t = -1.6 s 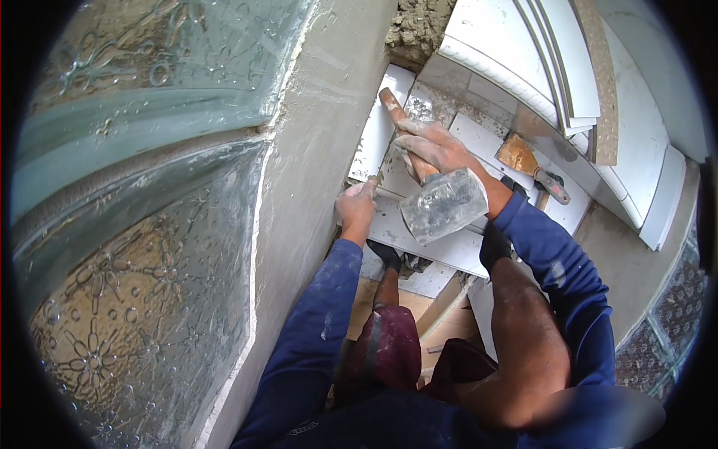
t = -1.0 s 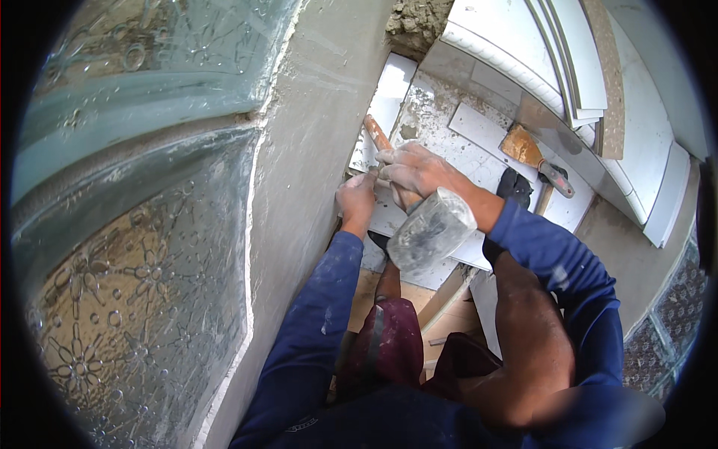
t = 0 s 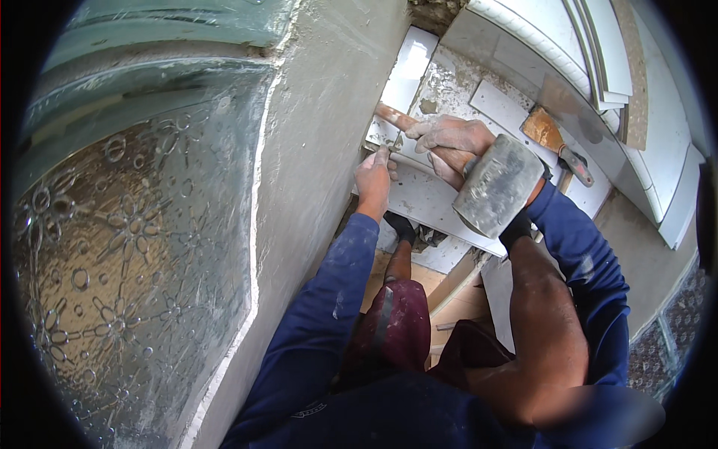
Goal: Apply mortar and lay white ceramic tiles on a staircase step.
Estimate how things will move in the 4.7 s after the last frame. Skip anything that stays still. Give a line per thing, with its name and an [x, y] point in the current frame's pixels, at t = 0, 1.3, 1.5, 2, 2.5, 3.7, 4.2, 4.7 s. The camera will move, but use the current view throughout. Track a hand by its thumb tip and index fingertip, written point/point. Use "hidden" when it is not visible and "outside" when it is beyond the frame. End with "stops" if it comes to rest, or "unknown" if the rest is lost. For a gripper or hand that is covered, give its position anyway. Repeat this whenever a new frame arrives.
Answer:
rubber mallet with wooden handle: [477, 174] [480, 127] [476, 133] [478, 135] [484, 130] [467, 114] [445, 153] [457, 145]
right hand: [433, 154]/[417, 140] [442, 104]/[435, 94] [440, 104]/[434, 93] [447, 113]/[440, 94] [447, 103]/[436, 84] [419, 107]/[413, 105] [413, 137]/[412, 128] [422, 128]/[430, 119]

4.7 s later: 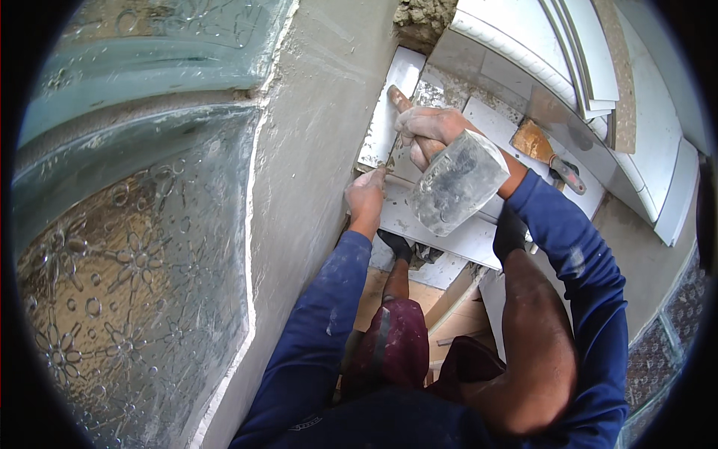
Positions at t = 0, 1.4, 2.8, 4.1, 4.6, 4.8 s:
rubber mallet with wooden handle: [449, 166] [433, 156] [589, 204] stops
left hand: [382, 170]/[386, 174] [406, 142]/[398, 115] [438, 115]/[418, 87] [379, 165]/[379, 167] [388, 180]/[380, 173] [377, 178]/[370, 170]
right hand: [414, 152]/[422, 142] [429, 141]/[428, 130] [518, 187]/[523, 184] [575, 191]/[578, 177] [523, 154]/[526, 128] [508, 148]/[506, 116]

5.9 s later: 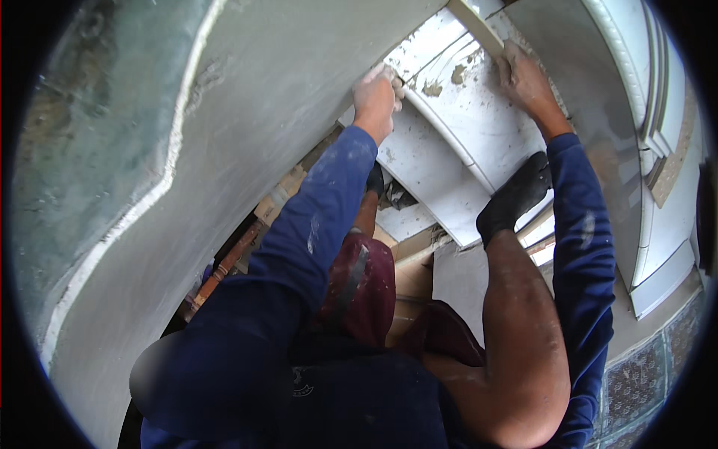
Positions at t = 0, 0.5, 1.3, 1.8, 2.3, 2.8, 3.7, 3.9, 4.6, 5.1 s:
white tile strip with ribbed beige back: [480, 30] [484, 43] [461, 21] [467, 15] [481, 2] [475, 9] [505, 169] stops
left hand: [390, 71]/[396, 69] [385, 62]/[390, 63] [380, 65]/[384, 68] [379, 67]/[382, 67] [376, 68]/[380, 67] [377, 68]/[382, 69] [422, 111]/[399, 78] [428, 110]/[408, 75] [390, 86]/[379, 76] [387, 78]/[389, 67]
right hand: [504, 65]/[506, 56] [504, 65]/[500, 53] [470, 41]/[471, 34] [475, 38]/[475, 35] [487, 29]/[485, 31] [477, 30]/[475, 29] [505, 147]/[501, 147] [506, 146]/[502, 147] [509, 151]/[507, 150] [509, 153]/[507, 152]

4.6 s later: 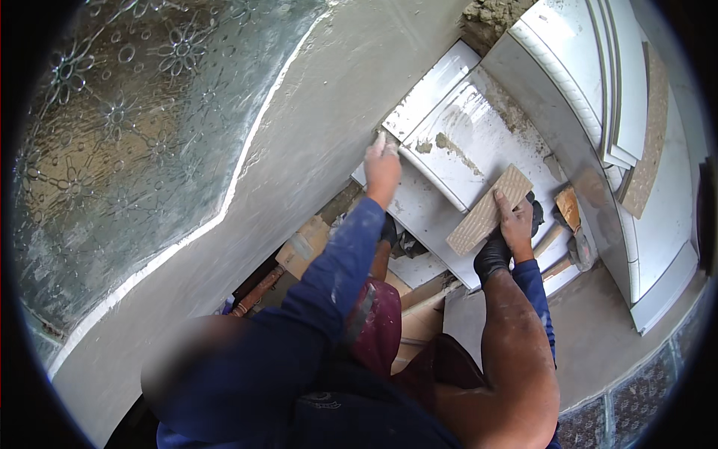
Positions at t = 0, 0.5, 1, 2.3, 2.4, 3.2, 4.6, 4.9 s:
left hand: [393, 145]/[385, 136] [390, 138]/[392, 128] [400, 156]/[386, 141] [400, 153]/[387, 129] [400, 154]/[387, 131] [420, 164]/[416, 143] outside [528, 10]/[514, 9]

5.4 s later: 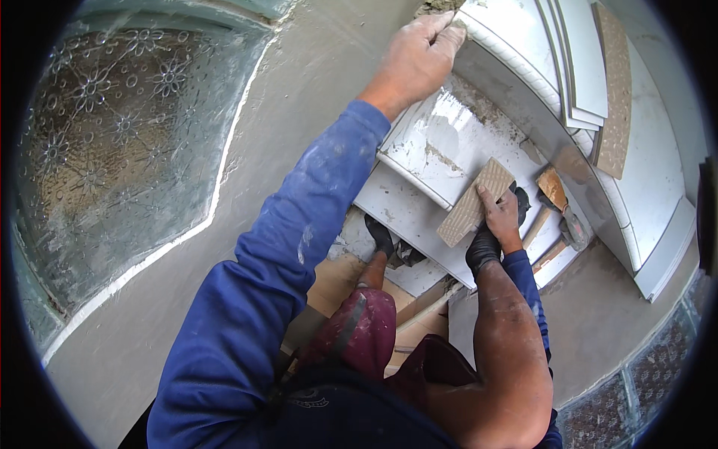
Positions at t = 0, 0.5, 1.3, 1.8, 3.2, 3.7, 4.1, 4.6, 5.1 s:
white tile strip with ribbed beige back: [475, 202] [478, 204] [476, 208] [479, 204] [479, 197] [478, 201] [476, 202] [475, 207] [544, 293]
left hand: [454, 27]/[453, 20] [375, 178]/[363, 163] [405, 121]/[410, 122] [429, 75]/[422, 70] [424, 32]/[439, 40] [463, 12]/[455, 17] [457, 4]/[457, 4] [385, 237]/[379, 221] [313, 272]/[312, 269]
right hand: [483, 188]/[484, 190] [491, 184]/[491, 186] [496, 186]/[497, 187] [492, 188]/[492, 189] [489, 190]/[489, 191] [488, 188]/[489, 187] [488, 186]/[488, 185] [501, 180]/[499, 181] [603, 251]/[594, 231]

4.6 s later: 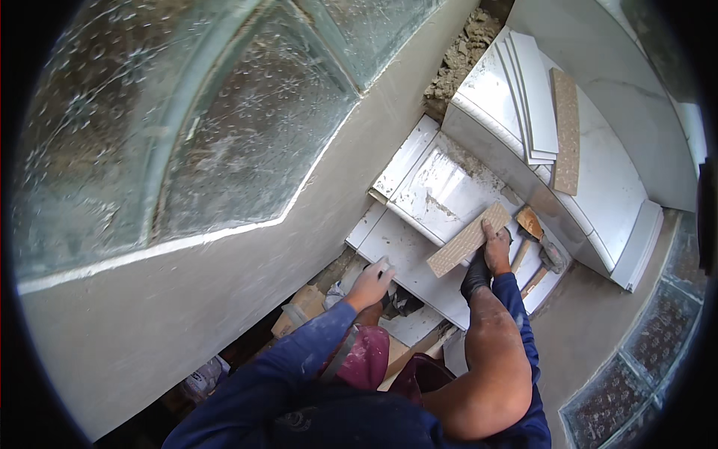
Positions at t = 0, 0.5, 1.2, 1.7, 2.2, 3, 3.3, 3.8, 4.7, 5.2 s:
white tile strip with ribbed beige back: [468, 240] [526, 262] [464, 342] [517, 132] [532, 94] [536, 117] stops
left hand: [393, 271]/[387, 260] [318, 311]/[315, 310] [451, 343]/[438, 271] [527, 181]/[490, 141] [555, 138]/[515, 112] [326, 296]/[328, 300] [341, 297]/[342, 287] [386, 214]/[385, 204] [389, 194]/[388, 188] [366, 229]/[376, 221]
right hand: [487, 224]/[486, 226] [569, 249]/[562, 239] [504, 278]/[507, 264] [528, 266]/[546, 239] [544, 256]/[556, 232] [506, 213]/[513, 216] [503, 221]/[503, 212] [466, 268]/[471, 257] [467, 268]/[472, 256] [462, 256]/[466, 247]

